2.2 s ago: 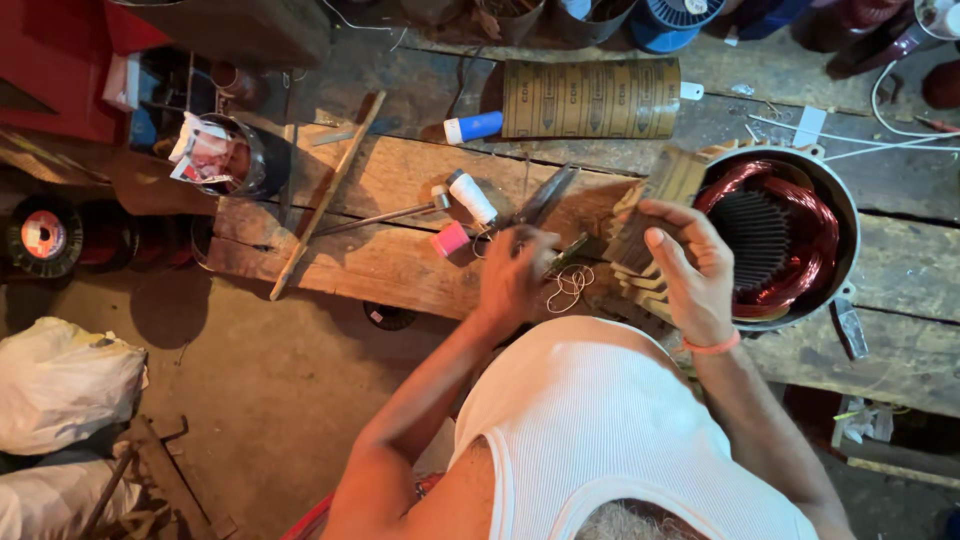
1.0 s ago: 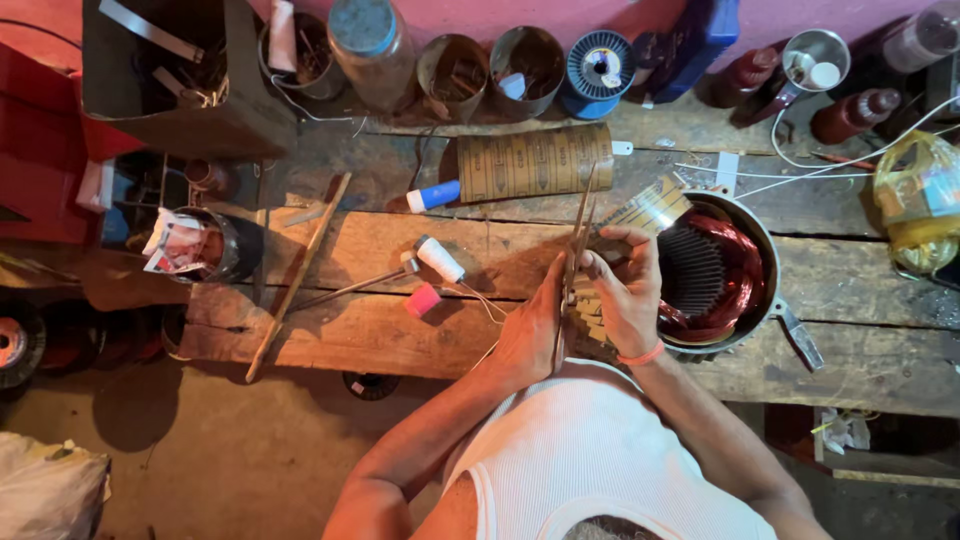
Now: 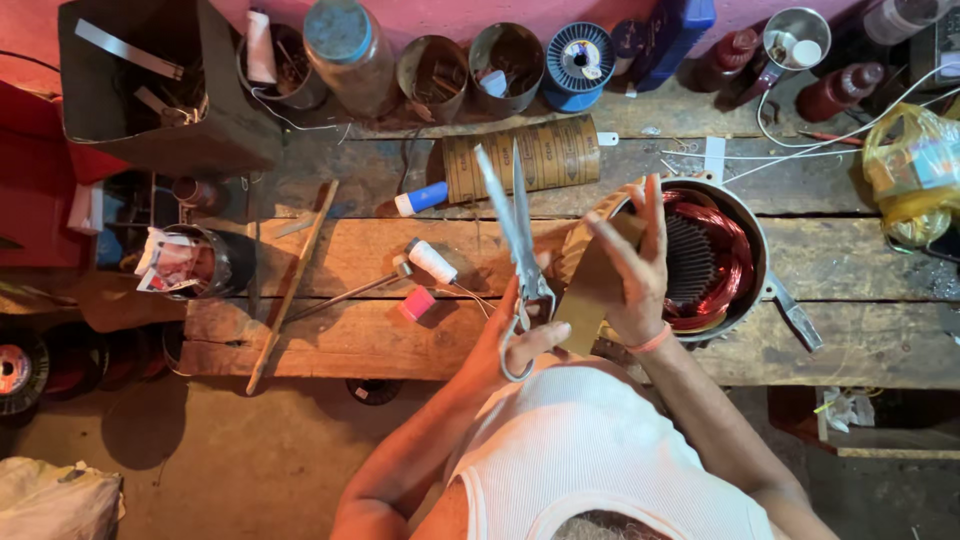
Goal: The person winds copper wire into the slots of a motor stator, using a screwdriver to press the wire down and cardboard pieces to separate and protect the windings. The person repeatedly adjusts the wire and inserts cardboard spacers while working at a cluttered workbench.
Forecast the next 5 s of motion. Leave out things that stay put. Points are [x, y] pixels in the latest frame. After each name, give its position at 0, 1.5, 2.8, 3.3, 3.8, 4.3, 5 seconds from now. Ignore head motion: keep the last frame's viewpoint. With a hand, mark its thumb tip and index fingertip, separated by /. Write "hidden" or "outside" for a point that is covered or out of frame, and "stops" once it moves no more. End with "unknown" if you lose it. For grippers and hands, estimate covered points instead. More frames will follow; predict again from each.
large metal scissors: [526, 267] [511, 272] [581, 228] stops
motor stator with copper windings: [682, 261] [682, 261] [682, 261] [682, 261] [679, 273] [678, 277] [678, 281]
brown insulation paper strip: [600, 278] [623, 240] [783, 258] [763, 263] [758, 280] [746, 287] hidden
left hand: [552, 336]/[538, 270] [503, 302]/[500, 260] [743, 232]/[765, 228] [734, 232]/[753, 237] [739, 256]/[738, 252] [731, 268]/[737, 263] [726, 272]/[737, 268]
right hand: [594, 257]/[597, 224] [574, 293]/[578, 277] [806, 272]/[833, 241] [788, 284]/[801, 253] [759, 291]/[771, 267] [751, 281]/[760, 303] [736, 290]/[745, 305]

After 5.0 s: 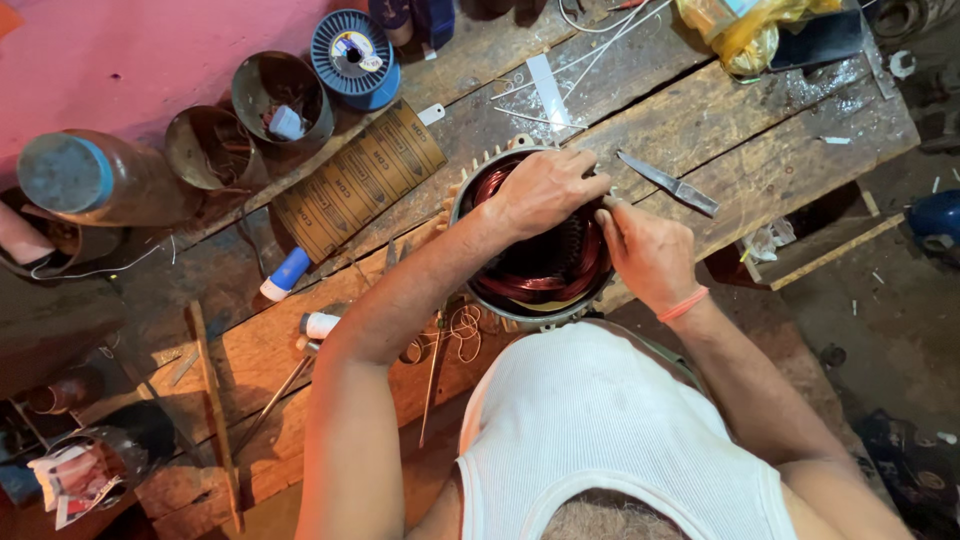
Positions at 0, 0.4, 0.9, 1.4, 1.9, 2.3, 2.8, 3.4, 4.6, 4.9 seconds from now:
motor stator with copper windings: [535, 243] [534, 241] [528, 243] [526, 237] [526, 235] [526, 232] [527, 214] [523, 200] [543, 195] [545, 198]
left hand: [584, 195]/[592, 186] [578, 196]/[594, 185] [581, 201]/[593, 193] [568, 198]/[581, 180] [563, 196]/[573, 180] [561, 196]/[579, 174] [551, 246]/[550, 229] [592, 229]/[562, 187] [592, 227]/[584, 200] [592, 225]/[584, 197]
right hand: [598, 214]/[614, 221] [606, 218]/[610, 203] [604, 224]/[603, 199] [598, 222]/[597, 193] [606, 215]/[601, 196] [598, 213]/[595, 195] [600, 203]/[598, 193] [603, 196]/[595, 182] [608, 176]/[590, 138] [607, 172]/[585, 137]

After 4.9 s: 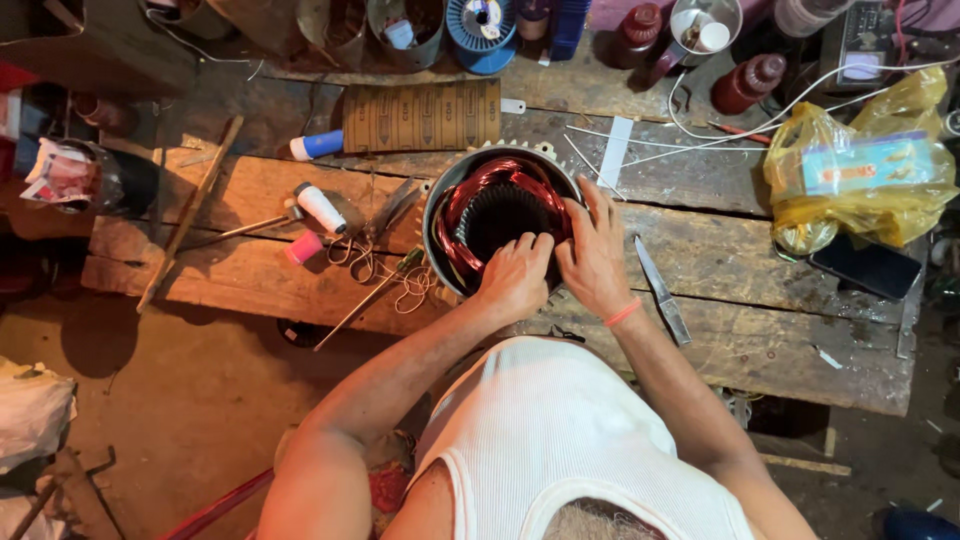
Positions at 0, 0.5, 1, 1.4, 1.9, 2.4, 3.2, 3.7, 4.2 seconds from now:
motor stator with copper windings: [502, 225] [503, 218] [503, 219] [504, 220] [495, 220] [460, 214] [486, 238] [481, 242] [473, 222]
left hand: [536, 277]/[543, 250] [542, 276]/[542, 255] [546, 275]/[546, 249] [546, 279]/[543, 260] [532, 276]/[537, 259] [416, 258]/[419, 229] [540, 193]/[563, 144] [546, 211]/[557, 185] [517, 164]/[533, 143]
right hand: [567, 239]/[566, 198] [574, 234]/[564, 188] [575, 229]/[564, 187] [563, 260]/[578, 205] [555, 261]/[568, 207] [539, 237]/[573, 202] [551, 226]/[579, 188] [547, 230]/[568, 205] [541, 214]/[565, 174]

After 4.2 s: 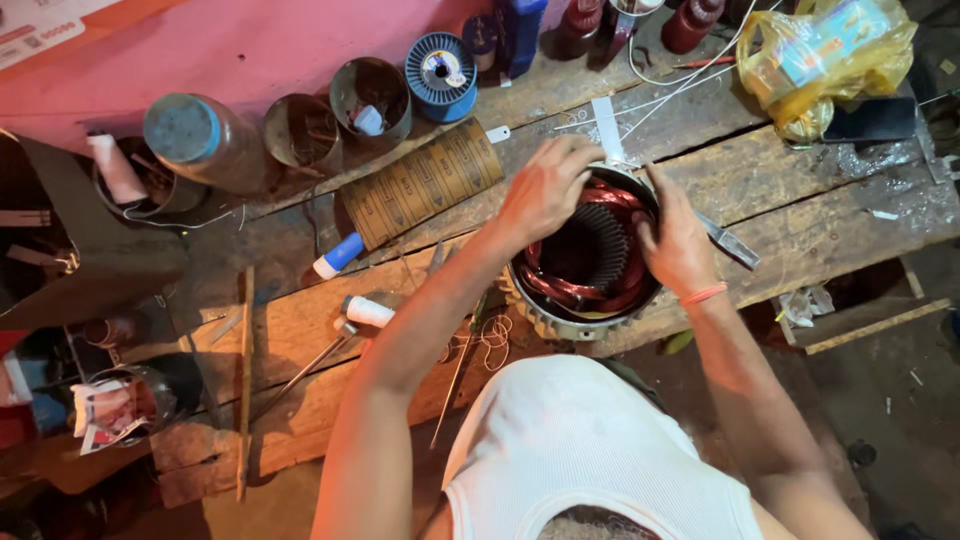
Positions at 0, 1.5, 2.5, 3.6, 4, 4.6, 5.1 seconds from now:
large metal scissors: [439, 260] [439, 260] hidden [431, 306] [483, 317] [467, 304] [468, 300]
motor stator with copper windings: [582, 247] [576, 248] [550, 312] stops
printed brown insulation paper sheet: [420, 183] [420, 183] [440, 212] [659, 96] [570, 142] [553, 163] [548, 171]
left hand: [590, 180]/[598, 156] [444, 202]/[441, 175] [390, 300]/[385, 285] [459, 342]/[451, 309] [503, 347]/[444, 282] [478, 342]/[425, 282] [483, 346]/[436, 289]
right hand: [637, 213]/[648, 169] [589, 217]/[586, 183] [454, 317]/[426, 263] [557, 187]/[583, 131] [485, 243]/[486, 187] [489, 275]/[469, 225] [484, 278]/[463, 236]

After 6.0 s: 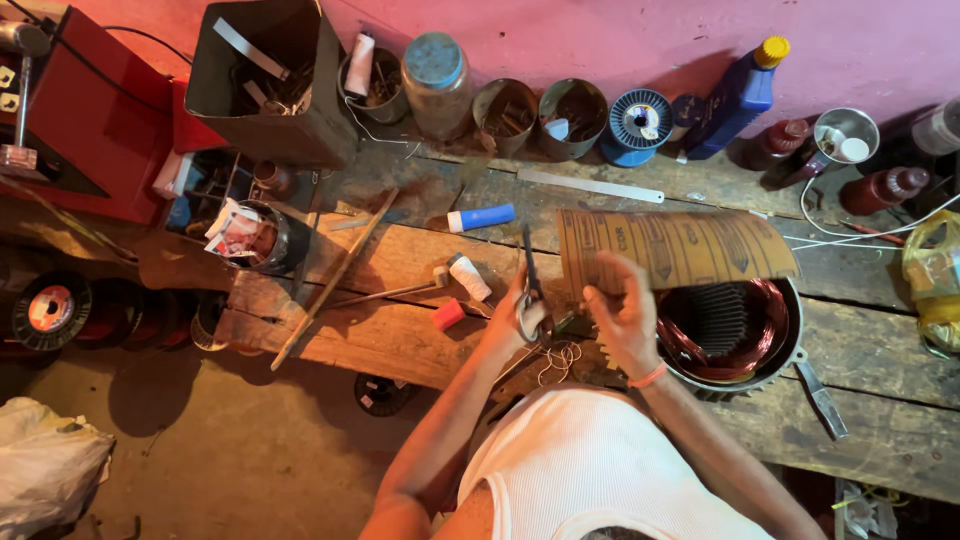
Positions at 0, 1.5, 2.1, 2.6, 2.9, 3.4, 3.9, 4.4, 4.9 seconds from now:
large metal scissors: [531, 285] [590, 294] [586, 287] [611, 306] [609, 297] [600, 290] [590, 285] [617, 304] [614, 296]
printed brown insulation paper sheet: [675, 249] [682, 236] [709, 245] [696, 224] [687, 219] [672, 239] [678, 247] [684, 210] [678, 210]
left hand: [546, 307]/[532, 258] [590, 324]/[588, 296] [591, 331]/[575, 254] [603, 342]/[598, 267] [595, 344]/[591, 272] [602, 326]/[593, 309] [597, 323]/[574, 250] [609, 342]/[605, 262] [611, 337]/[596, 272]
right hand: [589, 289]/[602, 256] [606, 287]/[616, 256] [634, 273]/[661, 242] [638, 273]/[658, 232] [632, 277]/[650, 235] [622, 294]/[626, 259] [631, 285]/[651, 254] [646, 262]/[671, 224] [641, 274]/[656, 235]

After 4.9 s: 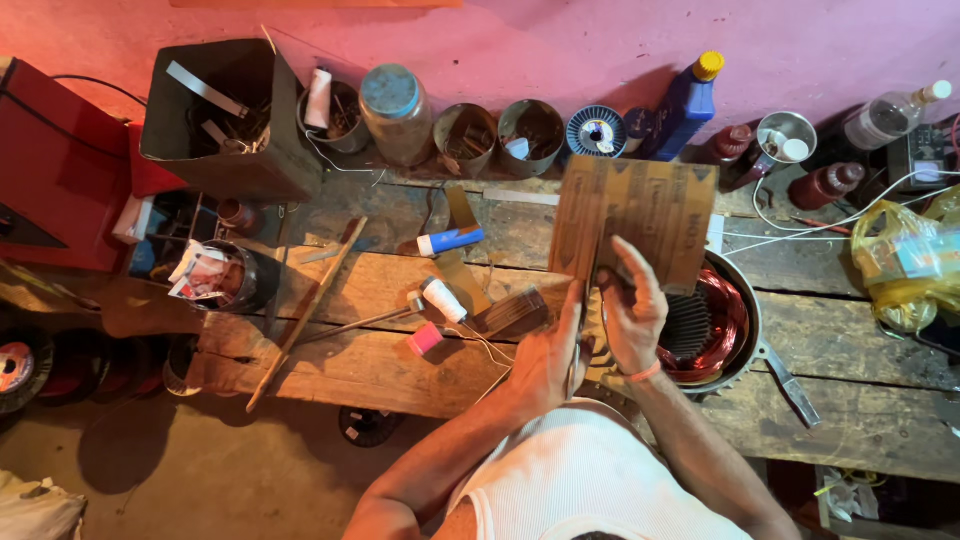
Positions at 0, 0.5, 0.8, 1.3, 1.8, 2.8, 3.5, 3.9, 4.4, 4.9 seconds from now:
large metal scissors: [583, 307] [566, 297] [561, 297] [593, 309] [588, 309] [561, 303] [579, 294] [564, 293] [531, 272] [537, 296]
printed brown insulation paper sheet: [634, 222] [606, 258] [636, 243] [622, 215] [614, 224] [617, 249] [628, 241] [637, 232] [604, 268] [604, 301]
left hand: [583, 348]/[565, 286] [579, 317]/[575, 307] [573, 341]/[548, 268] [578, 354]/[579, 275] [586, 358]/[574, 285] [581, 350]/[551, 279] [571, 347]/[558, 270] [537, 336]/[550, 273] [551, 311]/[517, 244] [564, 335]/[531, 264]
right hand: [606, 284]/[616, 247] [600, 307]/[593, 281] [612, 285]/[640, 254] [618, 278]/[636, 235] [610, 287]/[621, 245] [609, 288]/[607, 268] [600, 283]/[618, 264] [604, 286]/[614, 266] [596, 305]/[631, 259] [624, 312]/[605, 264]

